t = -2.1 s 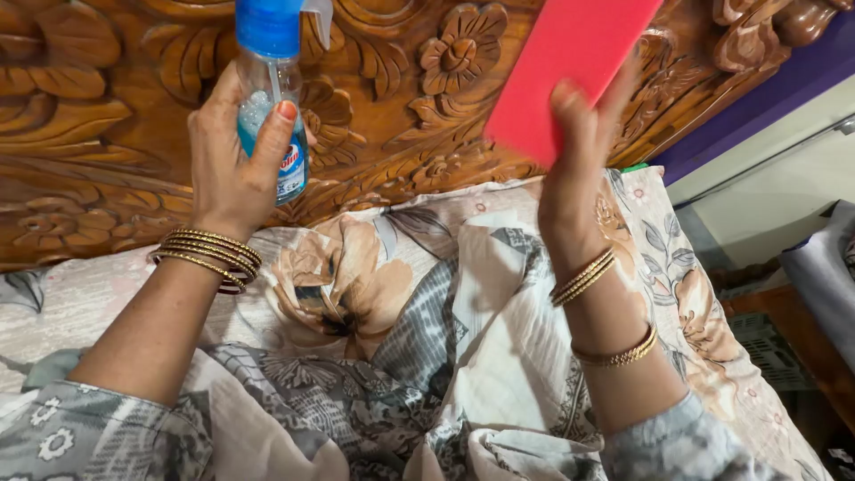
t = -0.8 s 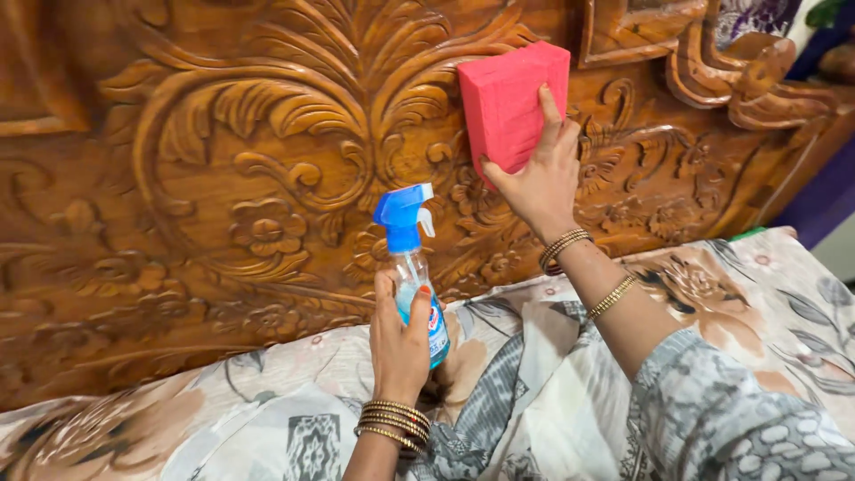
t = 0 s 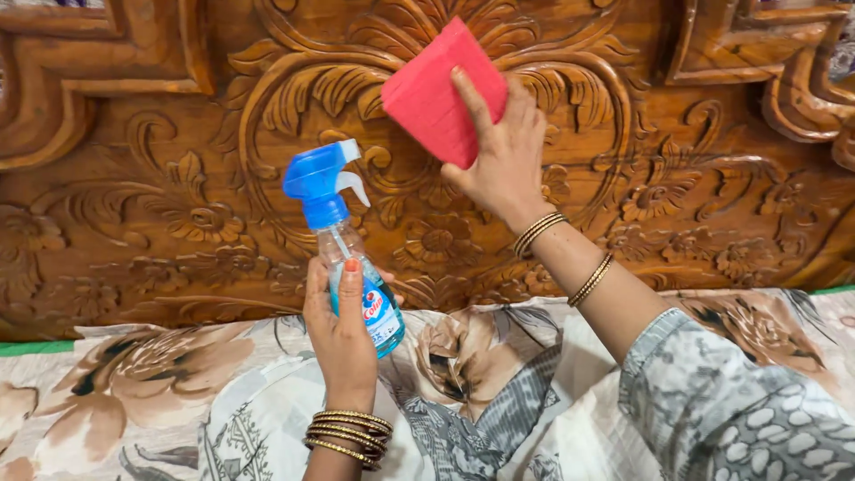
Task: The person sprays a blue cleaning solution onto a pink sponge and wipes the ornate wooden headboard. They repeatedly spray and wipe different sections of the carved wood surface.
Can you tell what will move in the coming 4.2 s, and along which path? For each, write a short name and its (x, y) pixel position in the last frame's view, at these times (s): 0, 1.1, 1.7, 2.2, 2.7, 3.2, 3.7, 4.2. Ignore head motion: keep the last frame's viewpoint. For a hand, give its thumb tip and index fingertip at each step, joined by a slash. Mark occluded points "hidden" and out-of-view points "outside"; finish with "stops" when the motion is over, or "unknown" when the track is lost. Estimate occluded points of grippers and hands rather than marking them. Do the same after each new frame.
pink rectangular sponge: (446, 94) (416, 170) (435, 208) (437, 187) (459, 137) (483, 82) (467, 151) (489, 109)
blue spray bottle: (342, 249) (351, 260) (356, 261) (380, 272) (390, 240) (363, 156) (359, 178) (338, 152)
left hand: (349, 264)/(360, 262) (361, 274)/(370, 274) (364, 276)/(372, 271) (388, 287)/(393, 275) (399, 256)/(403, 255) (384, 168)/(368, 164) (392, 176)/(385, 158) (362, 129)/(356, 118)
right hand: (448, 168)/(458, 72) (437, 225)/(407, 160) (465, 252)/(410, 198) (465, 241)/(418, 188) unknown

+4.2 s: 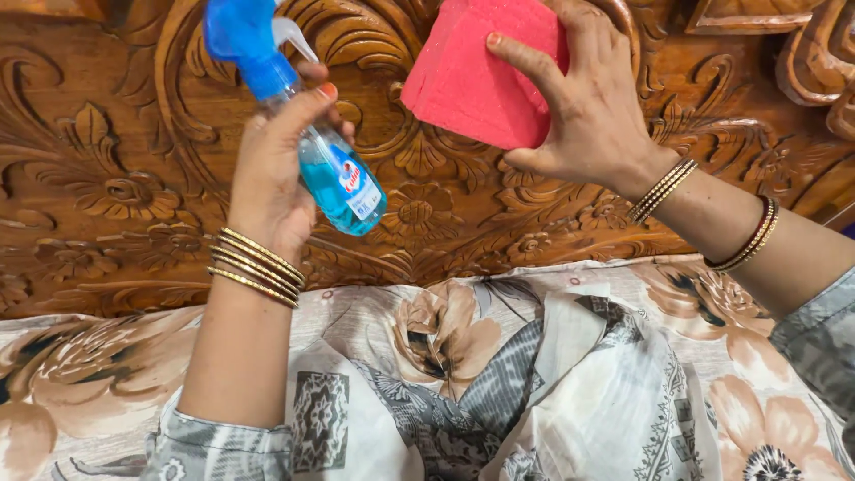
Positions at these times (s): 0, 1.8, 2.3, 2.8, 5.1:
pink rectangular sponge: (486, 72) hidden (488, 161) (482, 134) (423, 95)
blue spray bottle: (297, 120) (388, 164) (370, 275) (295, 279) (288, 290)
left hand: (327, 90)/(320, 75) (417, 147)/(392, 120) (389, 269)/(367, 241) (303, 278)/(302, 250) (386, 148)/(395, 66)

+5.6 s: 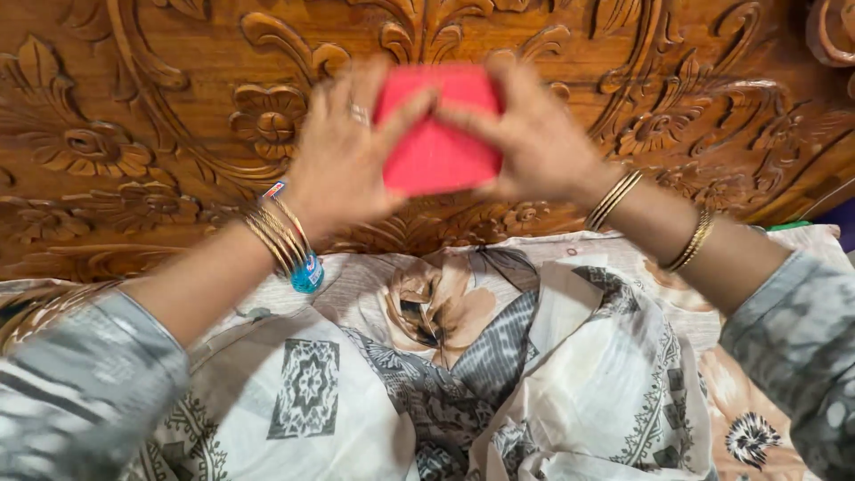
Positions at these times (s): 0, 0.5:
pink rectangular sponge: (438, 127) (437, 46)
left hand: (407, 186)/(425, 88) (400, 105)/(415, 14)
right hand: (466, 185)/(434, 104) (472, 103)/(465, 30)

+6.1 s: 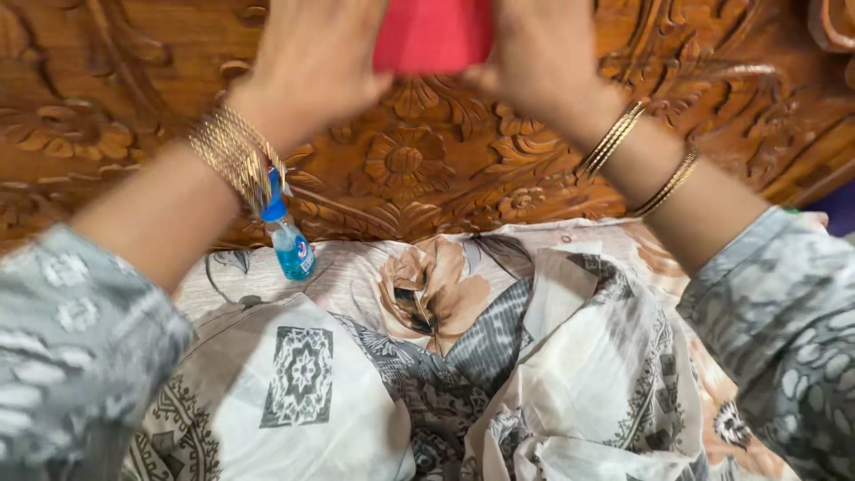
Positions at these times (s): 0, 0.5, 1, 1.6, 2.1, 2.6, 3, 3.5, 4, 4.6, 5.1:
pink rectangular sponge: (433, 27) (418, 139) (445, 195) outside outside outside (810, 27) (660, 97) (751, 168) (752, 173) (658, 179)
left hand: (384, 73)/outside (394, 200)/(399, 101) (432, 255)/(443, 170) (563, 6)/outside outside (580, 187)/(596, 171) (650, 57)/(666, 45) (635, 135)/(644, 124) (626, 185)/(645, 139) (550, 111)/(617, 62) (557, 110)/(619, 72)
right hand: (458, 92)/(480, 10) (450, 195)/(434, 88) (474, 258)/(452, 140) (635, 46)/outside (639, 36)/outside outside (734, 85)/outside (609, 156)/(709, 94) (734, 165)/(786, 175) (732, 162)/(773, 168) (634, 197)/(724, 175)

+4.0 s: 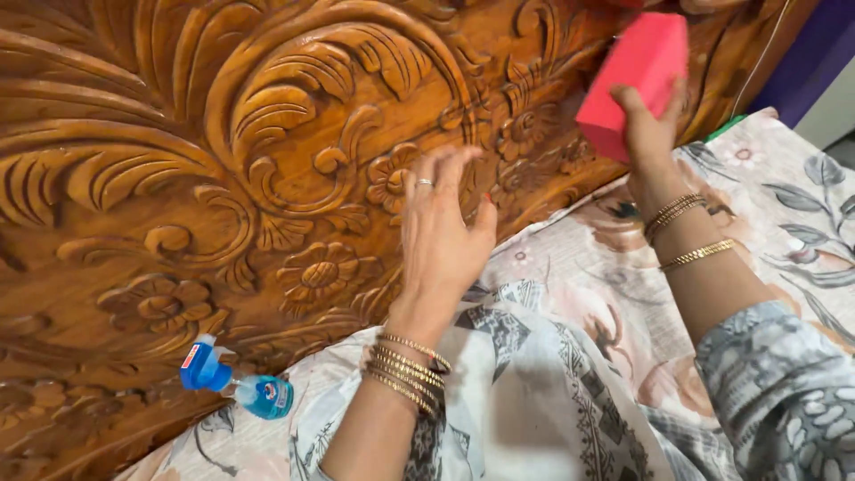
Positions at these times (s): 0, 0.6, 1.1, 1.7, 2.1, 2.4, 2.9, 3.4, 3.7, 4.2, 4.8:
pink rectangular sponge: (635, 83) (630, 94) (540, 146) (555, 80) (636, 93) (545, 91) (613, 96) (602, 112) (565, 87) (634, 87) (556, 145)
left hand: (480, 196)/(471, 146) (389, 146)/(415, 78) (396, 141)/(423, 86) (408, 148)/(435, 91) (398, 154)/(421, 96) (397, 157)/(421, 102) (396, 150)/(422, 101) (392, 149)/(420, 101) (394, 147)/(421, 101) (426, 147)/(449, 81) (415, 103)/(439, 51)
right hand: (613, 91)/(675, 71) (601, 97)/(652, 76) (527, 174)/(599, 114) (542, 118)/(611, 69) (627, 83)/(649, 85) (526, 123)/(597, 93) (606, 79)/(619, 86) (573, 140)/(626, 106) (546, 93)/(614, 64) (627, 85)/(674, 65) (546, 178)/(599, 130)

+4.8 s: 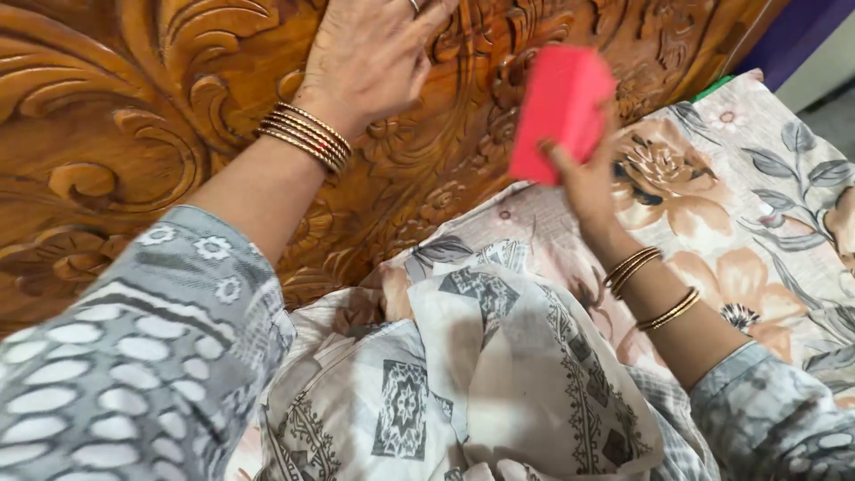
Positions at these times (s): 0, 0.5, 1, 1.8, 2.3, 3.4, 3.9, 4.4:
pink rectangular sponge: (561, 112) (592, 57) (648, 65) (655, 57) (551, 98) (575, 36) (565, 115) (596, 45)
left hand: (418, 51)/outside (477, 80)/(517, 13) (446, 117)/(488, 68) (440, 110)/(488, 65) (443, 108)/(474, 68) (450, 114)/(488, 71) (445, 114)/(479, 71) (449, 107)/(481, 71)
right hand: (549, 146)/(605, 98) (555, 83)/(646, 49) (646, 45)/(648, 47) (648, 45)/(657, 53) (531, 138)/(605, 63) (552, 64)/outside (551, 164)/(627, 83) (575, 60)/outside

